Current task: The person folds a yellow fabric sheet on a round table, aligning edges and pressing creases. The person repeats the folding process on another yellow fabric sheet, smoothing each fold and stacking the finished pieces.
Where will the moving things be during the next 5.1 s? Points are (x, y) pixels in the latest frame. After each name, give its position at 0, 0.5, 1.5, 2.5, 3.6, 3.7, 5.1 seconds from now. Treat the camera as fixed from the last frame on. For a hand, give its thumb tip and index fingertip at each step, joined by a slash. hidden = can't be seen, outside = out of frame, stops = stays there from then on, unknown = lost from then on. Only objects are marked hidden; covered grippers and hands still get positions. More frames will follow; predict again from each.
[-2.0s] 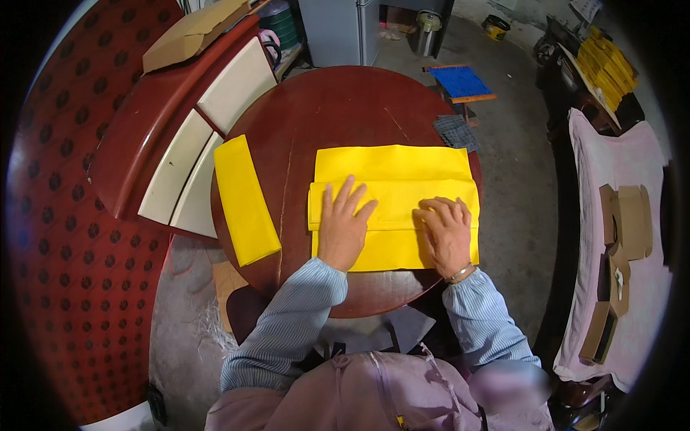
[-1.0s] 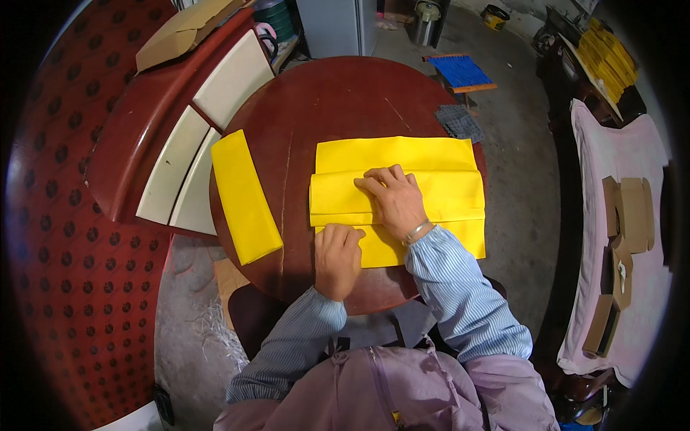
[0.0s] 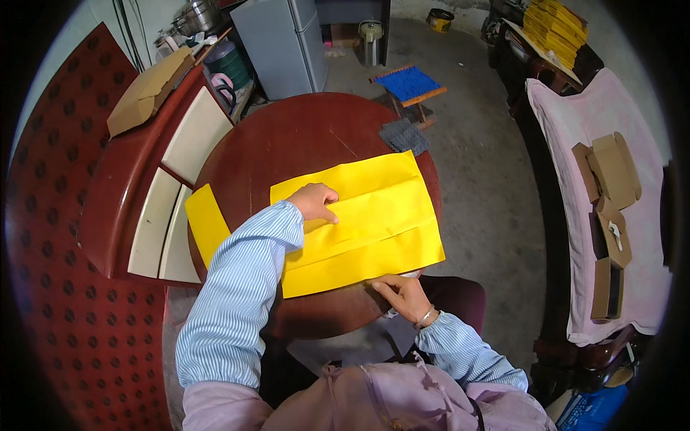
folded yellow sheet: (358, 221) (306, 177) (350, 261) (343, 258) (344, 263) stops
stack of unfolded yellow sheets: (357, 223) (333, 172) stops
left hand: (332, 222)/(323, 210) (287, 185)/(290, 171) (324, 282)/(319, 272) (316, 286)/(312, 281) (325, 295)/(332, 287) (327, 295)/(334, 287) (321, 298)/(329, 287)
right hand: (374, 286)/(370, 281) (339, 230)/(337, 226) (363, 285)/(364, 267) (383, 265)/(384, 259) (377, 281)/(369, 275) (367, 288)/(359, 282) (415, 264)/(417, 259)

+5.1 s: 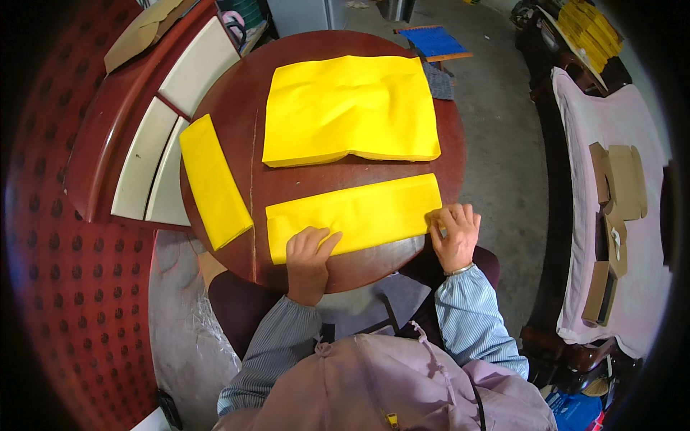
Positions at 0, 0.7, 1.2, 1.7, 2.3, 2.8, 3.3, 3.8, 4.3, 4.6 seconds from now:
folded yellow sheet: (356, 217) (348, 220) (356, 219) (354, 219) (358, 217) (358, 218) (355, 214) (347, 222) (349, 259) (290, 250)
left hand: (325, 248)/(335, 236) (301, 262)/(302, 249) (333, 245)/(314, 238) (330, 246)/(315, 239) (343, 231)/(343, 200) (361, 231)/(348, 197) (335, 234)/(299, 198) (305, 269)/(288, 251) (363, 282)/(371, 274) (316, 282)/(313, 262)
right hand: (432, 222)/(435, 216) (412, 231)/(415, 224) (423, 230)/(428, 225) (383, 247)/(380, 237) (419, 235)/(423, 229) (356, 226)/(363, 187) (397, 215)/(412, 178) (407, 217)/(413, 196) (399, 291)/(382, 256) (355, 295)/(337, 247)

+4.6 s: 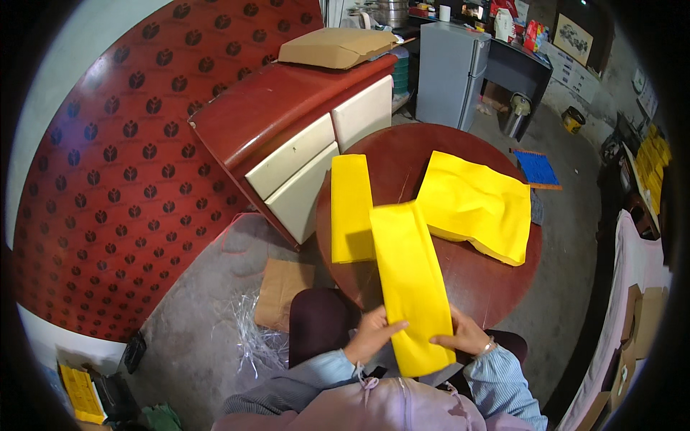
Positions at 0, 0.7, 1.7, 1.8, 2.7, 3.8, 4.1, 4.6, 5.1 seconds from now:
folded yellow sheet: (413, 287) (352, 207) stops
stack of unfolded yellow sheets: (477, 205) (477, 205) (477, 205) (477, 205) (478, 205) (476, 242) (481, 240) (481, 240) (473, 235)
left hand: (406, 321)/(408, 307) (343, 219)/(339, 218) (334, 233)/(327, 230) (336, 234)/(328, 229) (452, 245)/(473, 228) (416, 258)/(447, 261) (421, 259)/(452, 263) (431, 256)/(459, 260) (454, 286)/(460, 287)
right hand: (429, 343)/(430, 303) (373, 232)/(375, 238) (380, 234)/(384, 228) (382, 233)/(387, 226) (516, 267)/(519, 262) (539, 256)/(538, 252) (524, 222)/(525, 217) (537, 252)/(539, 243) (470, 312)/(475, 304)

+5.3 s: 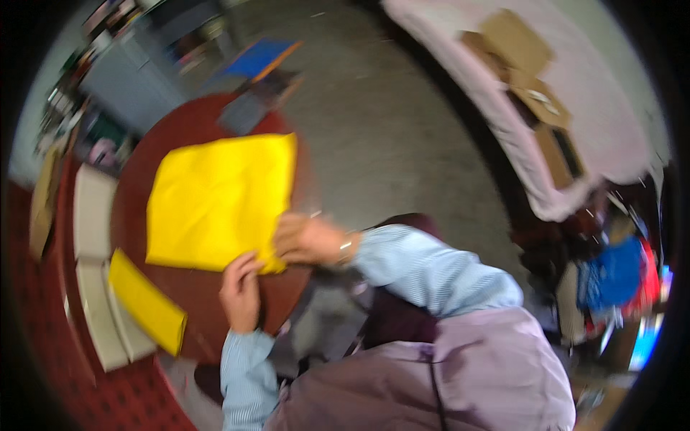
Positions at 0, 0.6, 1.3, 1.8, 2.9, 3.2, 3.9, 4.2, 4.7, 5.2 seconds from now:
left hand: (250, 269)/(255, 261) (270, 258)/(262, 250) (267, 256)/(263, 247) (270, 255)/(262, 247) (268, 253)/(262, 249) (266, 258)/(264, 252) (264, 254)/(262, 250) (270, 260)/(268, 251) (263, 255)/(264, 250) (266, 254)/(263, 249)
right hand: (285, 262)/(283, 254) (292, 251)/(284, 240) stops

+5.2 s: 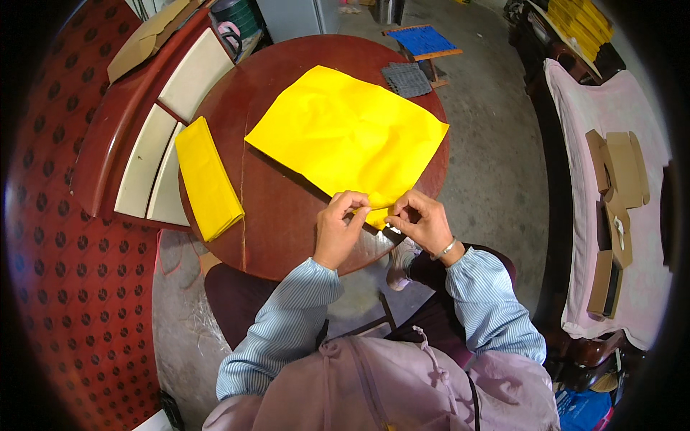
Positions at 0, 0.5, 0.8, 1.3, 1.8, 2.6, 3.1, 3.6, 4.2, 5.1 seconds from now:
left hand: (364, 209)/(365, 203) (362, 215)/(367, 208) (366, 212)/(363, 205) (341, 201)/(345, 199) (361, 221)/(366, 207) (369, 214)/(367, 201) (370, 215)/(362, 197) (372, 222)/(363, 206) (374, 214)/(365, 200) (370, 219)/(366, 206)
right hand: (391, 220)/(392, 210) (386, 219)/(388, 212) (386, 221)/(389, 211) (369, 215)/(369, 207) (380, 218)/(383, 211) (385, 213)/(390, 205) (409, 178)/(415, 172) (417, 90)/(414, 85) (386, 217)/(393, 202) (389, 213)/(395, 204)

